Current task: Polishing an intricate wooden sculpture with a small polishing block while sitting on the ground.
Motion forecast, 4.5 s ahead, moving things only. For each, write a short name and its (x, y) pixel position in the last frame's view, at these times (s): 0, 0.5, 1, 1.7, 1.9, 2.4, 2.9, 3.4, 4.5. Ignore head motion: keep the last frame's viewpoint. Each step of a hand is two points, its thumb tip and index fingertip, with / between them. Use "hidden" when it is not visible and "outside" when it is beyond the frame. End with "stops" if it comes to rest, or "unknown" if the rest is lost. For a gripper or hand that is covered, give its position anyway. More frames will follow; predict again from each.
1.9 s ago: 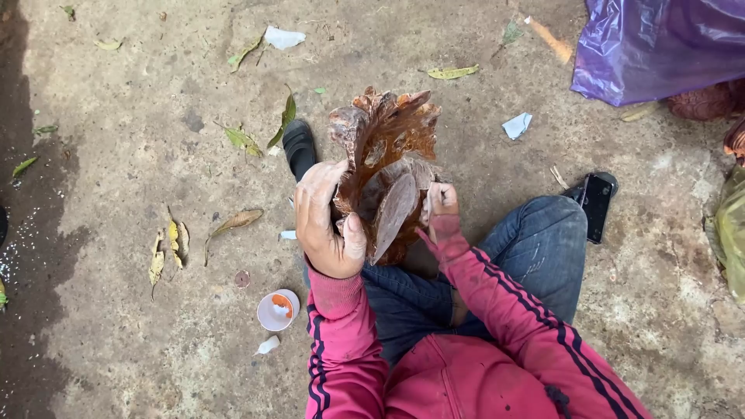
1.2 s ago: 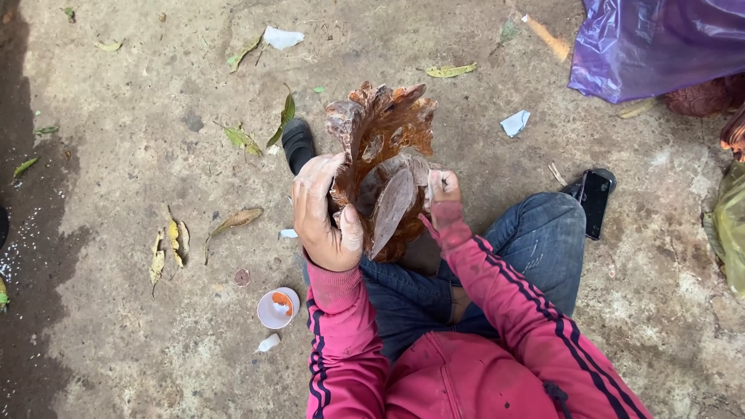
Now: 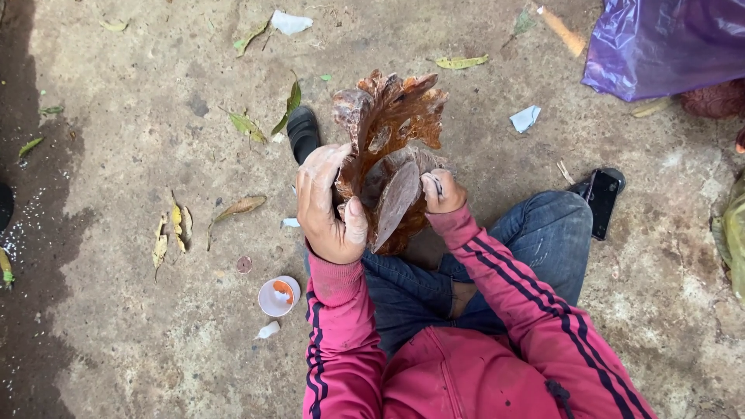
carved brown wooden sculpture: (389, 161) (397, 158) (399, 156) (401, 161) (402, 158) (401, 155) (402, 155) (404, 154) (399, 148)
small grey polishing block: (425, 184) (422, 207) (420, 210) (420, 208) (413, 219) (424, 208) (412, 223) (424, 207) (408, 216)
right hand: (423, 177)/(426, 180) (430, 184)/(426, 190) (427, 183)/(419, 191) (421, 188)/(417, 195) (414, 203)/(414, 210) (428, 190)/(424, 197) (416, 208)/(412, 215) (429, 190)/(426, 196) (404, 210)/(409, 211)

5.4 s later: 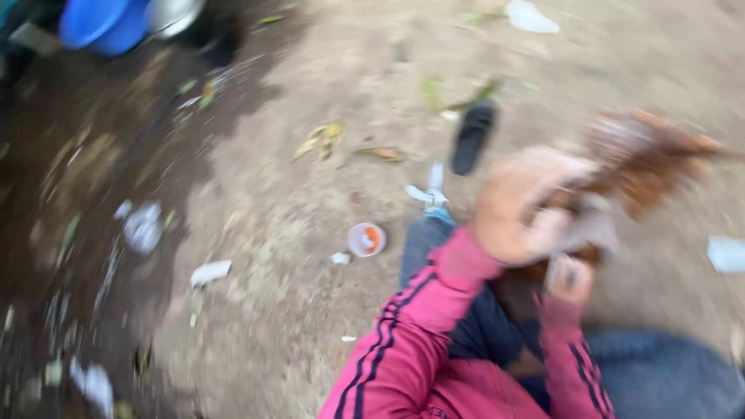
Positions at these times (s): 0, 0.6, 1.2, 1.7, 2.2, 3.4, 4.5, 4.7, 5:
carved brown wooden sculpture: (605, 192) (554, 214) (515, 230) (516, 164) (583, 179) (583, 186) (582, 189) (582, 187) (579, 180)
small grey polishing block: (554, 274) (537, 281) (521, 289) (510, 243) (528, 238) (553, 238) (571, 238) (576, 223) (577, 216)
right hand: (541, 244)/(544, 256) (421, 227)/(429, 228) (464, 234)/(469, 230) (524, 228)/(526, 227) (530, 227)/(533, 225) (560, 226)/(557, 229) (579, 225)/(583, 228) (585, 213)/(583, 216) (586, 209)/(585, 211)

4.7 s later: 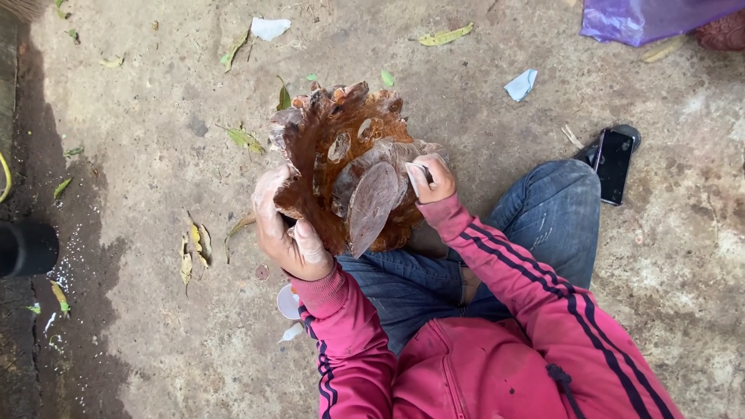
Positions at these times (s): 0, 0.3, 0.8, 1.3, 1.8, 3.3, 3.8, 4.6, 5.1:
carved brown wooden sculpture: (353, 169) (346, 166) (331, 174) (299, 190) (284, 192) (294, 204) (307, 207) stops
small grey polishing block: (412, 173) (409, 168) (415, 153) (408, 127) (408, 136) (408, 151) (415, 152) (396, 102) (398, 107)
left hand: (307, 227)/(292, 175) (305, 223)/(289, 170) (299, 222)/(288, 168) (290, 223)/(275, 176) (291, 229)/(270, 181) (293, 231)/(272, 183) stops
right hand: (411, 163)/(411, 166) (410, 159)/(411, 161) (409, 140)/(415, 138) (400, 116)/(411, 118) (404, 131)/(415, 136) (400, 135)/(414, 134) (405, 128)/(417, 131) (393, 95)/(409, 101) (390, 98)/(410, 106)

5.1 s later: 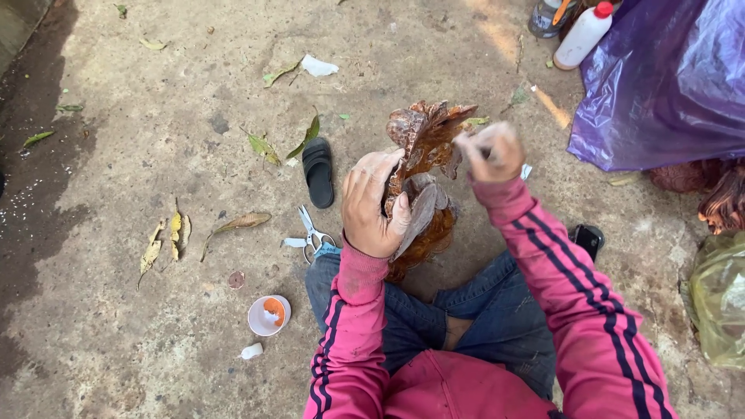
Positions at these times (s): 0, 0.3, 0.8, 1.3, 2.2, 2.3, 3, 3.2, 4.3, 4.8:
small grey polishing block: (463, 145) (464, 143) (449, 169) (444, 158) (444, 168) (447, 168) (445, 166) (445, 160) (448, 156) (448, 152)
right hand: (459, 136)/(474, 146) (458, 139)/(473, 148) (448, 155)/(456, 160) (443, 157)/(450, 155) (444, 186)/(442, 173) (452, 181)/(443, 164) (452, 182)/(436, 160) (451, 172)/(441, 158) (451, 158)/(440, 142) (453, 156)/(435, 142)

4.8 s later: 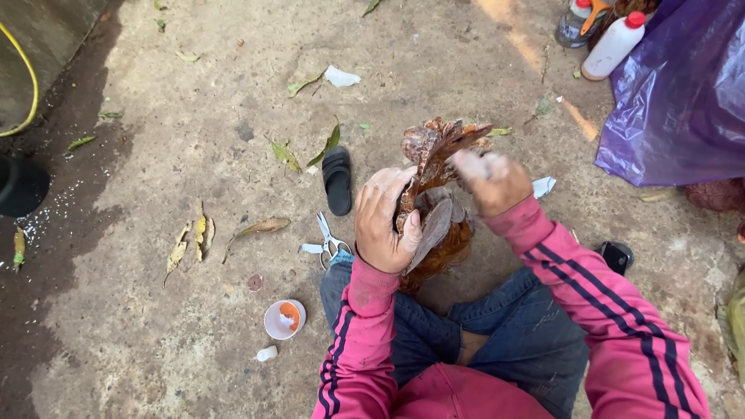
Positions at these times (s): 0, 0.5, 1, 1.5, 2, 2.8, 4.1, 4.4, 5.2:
small grey polishing block: (462, 164) (458, 170) (457, 179) (448, 188) (449, 184) (453, 187) (447, 188) (443, 183) (445, 180)
right hand: (466, 168)/(449, 154) (461, 168)/(452, 154) (463, 187)/(447, 171) (452, 201)/(442, 192) (458, 194)/(435, 180) (447, 187)/(452, 185) (448, 180)/(455, 180) (445, 178)/(456, 184) (456, 184)/(447, 180)

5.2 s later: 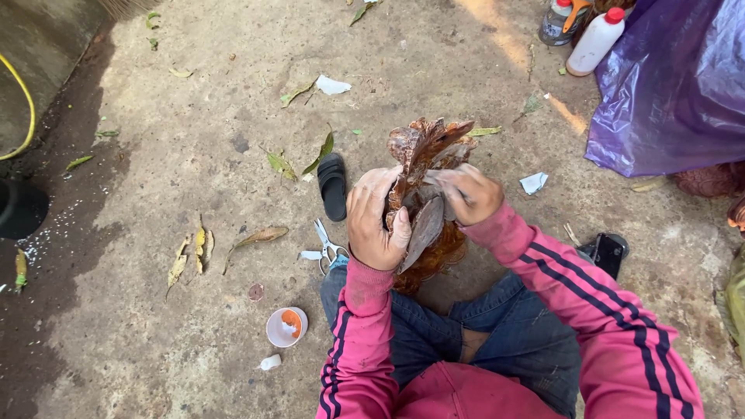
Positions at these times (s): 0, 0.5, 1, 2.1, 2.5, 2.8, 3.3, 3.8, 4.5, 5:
small grey polishing block: (434, 178) (428, 182) (426, 173) (419, 186) (419, 179) (425, 173) (421, 180) (416, 181) (423, 175) (440, 180)
right hand: (445, 182)/(436, 179) (437, 196)/(423, 166) (435, 190)/(425, 169) (424, 194)/(420, 191) (423, 189)/(412, 185) (423, 188)/(420, 181) (424, 194)/(419, 182) (419, 195)/(412, 183) (432, 187)/(423, 182) (448, 195)/(437, 182)

